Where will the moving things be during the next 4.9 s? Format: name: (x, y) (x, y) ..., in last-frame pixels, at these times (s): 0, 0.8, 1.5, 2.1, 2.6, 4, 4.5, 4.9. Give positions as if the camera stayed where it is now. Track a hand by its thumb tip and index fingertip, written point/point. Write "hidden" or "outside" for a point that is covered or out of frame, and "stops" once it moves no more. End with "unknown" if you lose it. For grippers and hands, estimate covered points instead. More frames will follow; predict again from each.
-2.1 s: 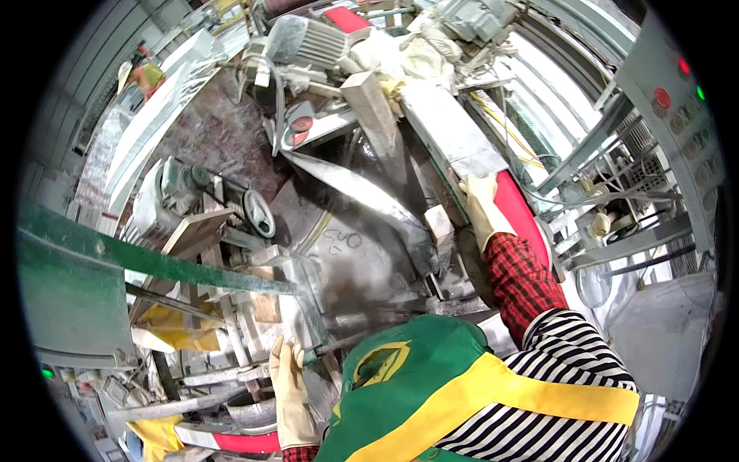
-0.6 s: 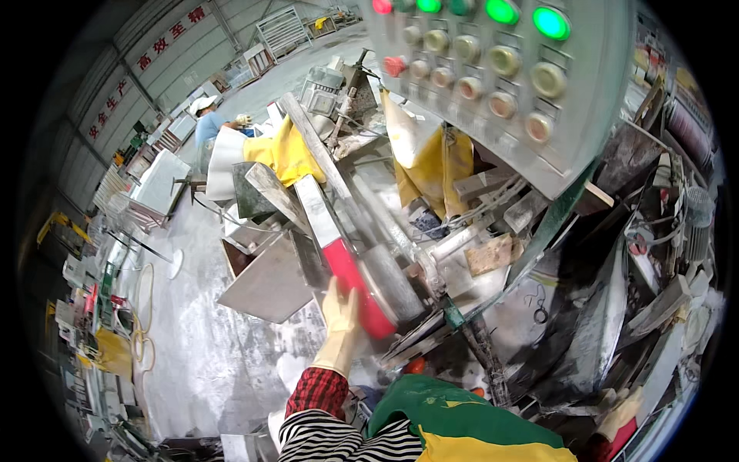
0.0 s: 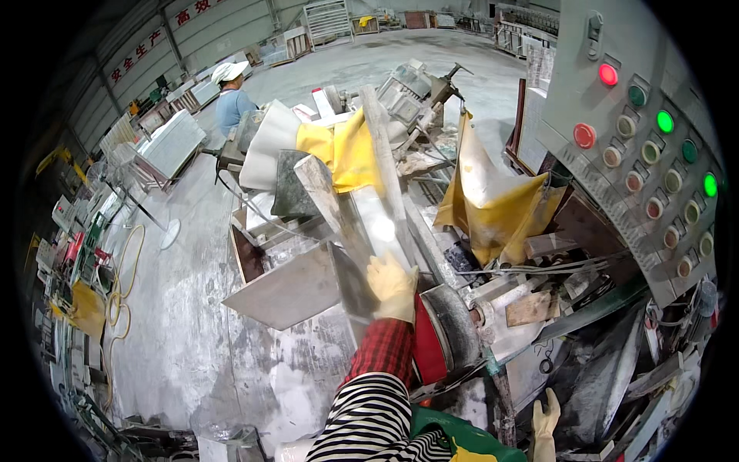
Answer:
small grey marble tile: (387, 251) (401, 265) (534, 382) outside (620, 460) hidden hidden hidden
left hand: (412, 269)/(385, 254) (407, 270)/(390, 262) (530, 370)/(531, 370) (524, 408)/(521, 398) (532, 396)/(529, 396) (531, 451)/(527, 447) outside (532, 383)/(530, 370)
right hand: (538, 404)/(549, 390) (522, 424)/(527, 417) (535, 402)/(529, 385) outside (616, 449)/(611, 460) outside outside outside

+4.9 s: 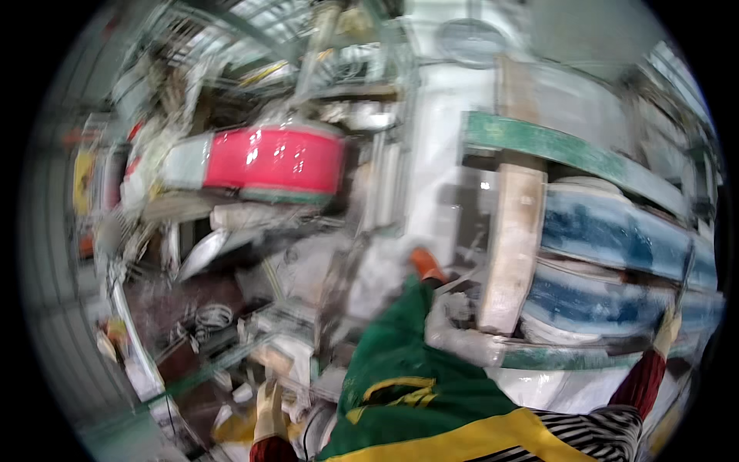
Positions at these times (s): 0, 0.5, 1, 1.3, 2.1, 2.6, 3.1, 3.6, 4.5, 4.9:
dark metal pipe: (685, 277) (382, 214) outside outside outside outside outside outside outside outside
left hand: (283, 383)/(283, 385) (308, 425)/(305, 420) (304, 448)/(304, 441) outside outside outside outside outside outside outside
right hand: (684, 307)/(682, 298) (463, 218)/(458, 197) (303, 436)/(291, 442) (317, 407)/(317, 407) (329, 448)/(328, 452) outside (349, 461)/(328, 461) (350, 460)/(325, 461) (349, 453)/(325, 459) (346, 450)/(322, 455)

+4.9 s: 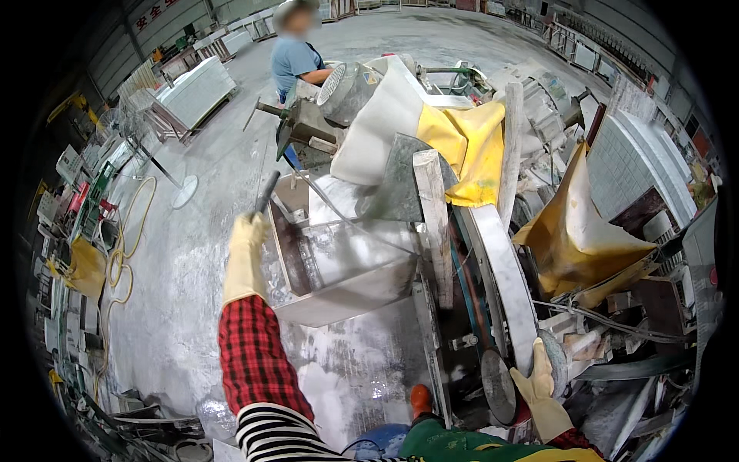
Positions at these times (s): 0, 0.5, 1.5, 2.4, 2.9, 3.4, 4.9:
dark metal pipe: (262, 202) (208, 147) (263, 122) (294, 96) (289, 102) (280, 87) hidden
small grey marble tile: (527, 351) (545, 355) hidden hidden hidden hidden (543, 365)
small grey marble tile: hidden hidden (517, 326) (517, 314) (517, 318) (532, 332) (547, 383)
left hand: (262, 214)/(265, 215) (197, 168)/(197, 165) (246, 125)/(254, 132) (282, 92)/(286, 101) (277, 98)/(282, 105) (267, 92)/(272, 95) (534, 381)/(537, 379)
right hand: (515, 373)/(541, 340) (529, 380)/(552, 349) (508, 341)/(532, 314) (506, 345)/(535, 316) (505, 355)/(536, 319) (517, 360)/(546, 335) (523, 407)/(563, 380)

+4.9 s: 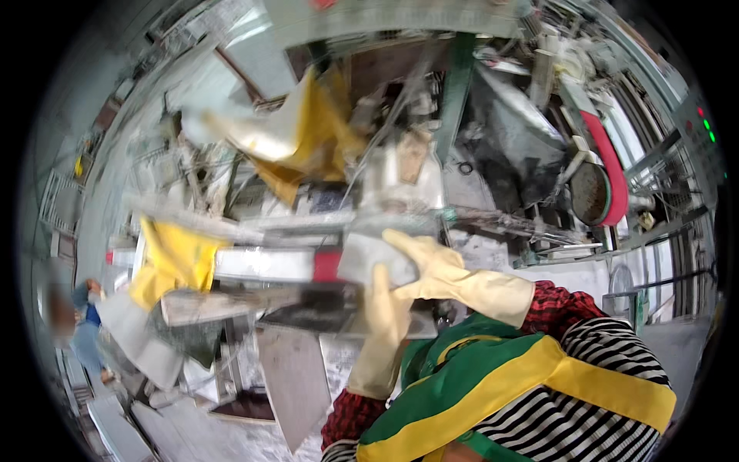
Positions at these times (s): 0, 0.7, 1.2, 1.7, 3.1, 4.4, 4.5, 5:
small grey marble tile: (363, 261) (386, 228) (400, 209) (458, 203) (587, 137) hidden hidden hidden
small grey marble tile: (387, 259) (586, 162) (589, 151) (581, 123) hidden hidden hidden hidden
small grey marble tile: hidden hidden hidden hidden hidden (341, 271) (331, 264) (317, 268)
left hand: (379, 274)/(385, 263) (384, 219)/(385, 222) (404, 194)/(403, 197) (456, 189)/(453, 196) (473, 146)/(468, 148) (363, 253)/(327, 284) (354, 247)/(317, 274) (353, 257)/(326, 271)
right hand: (399, 298)/(391, 239) (582, 170)/(584, 164) (586, 153)/(588, 152) (574, 124)/(578, 123) (583, 141)/(594, 143) (576, 128)/(573, 125) (559, 130)/(557, 124) (492, 162)/(485, 153)

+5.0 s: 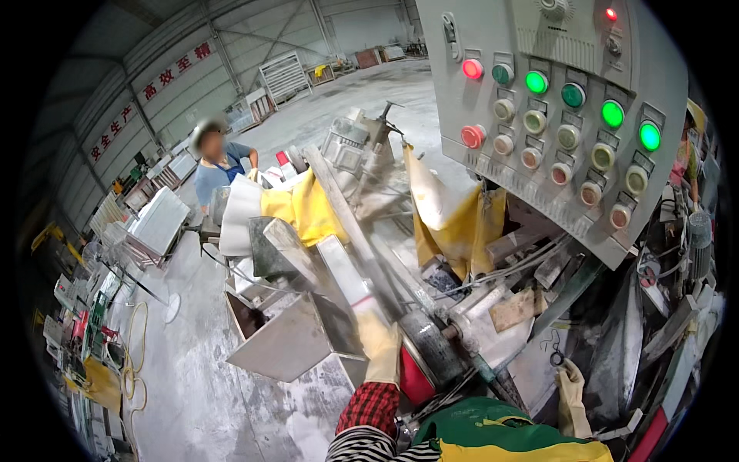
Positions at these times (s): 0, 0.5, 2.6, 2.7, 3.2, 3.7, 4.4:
small grey marble tile: (369, 311) (461, 334) hidden hidden hidden hidden hidden
small grey marble tile: hidden hidden (376, 317) (376, 317) (364, 303) (366, 301) (591, 364)
left hand: (394, 330)/(372, 318) (471, 356)/(464, 324) (421, 361)/(402, 351) (413, 352)/(389, 346) (390, 317)/(365, 304) (390, 322)/(370, 309) (502, 374)/(505, 343)
right hand: (561, 376)/(565, 364) (491, 366)/(488, 350) (656, 424)/(653, 420) (654, 424)/(655, 419) (601, 394)/(607, 386) (566, 377)/(569, 366) (588, 378)/(598, 360)

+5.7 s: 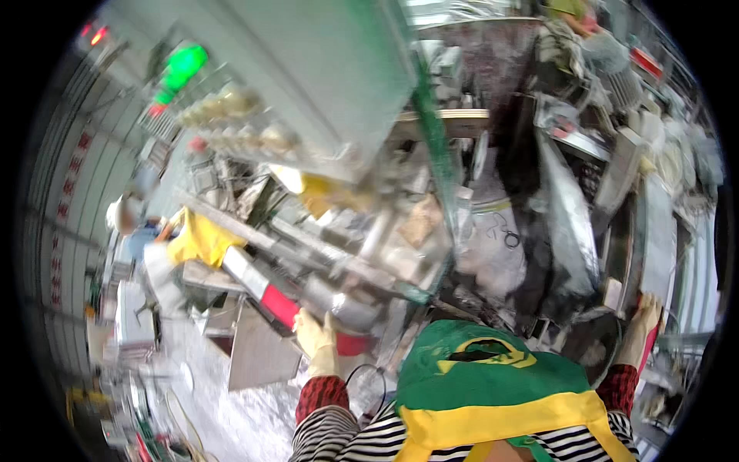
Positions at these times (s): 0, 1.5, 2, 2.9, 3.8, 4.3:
small grey marble tile: hidden (261, 279) (338, 281) (488, 292) (644, 285) (655, 289)
left hand: (327, 311)/(307, 306) (277, 279)/(257, 287) (333, 291)/(338, 281) (476, 292)/(477, 269) (398, 286)/(396, 279) (352, 283)/(339, 274)
right hand: (651, 304)/(654, 294) (510, 297)/(511, 283) (415, 296)/(411, 275) (496, 325)/(495, 287) (643, 291)/(640, 293) (642, 291)/(645, 287)

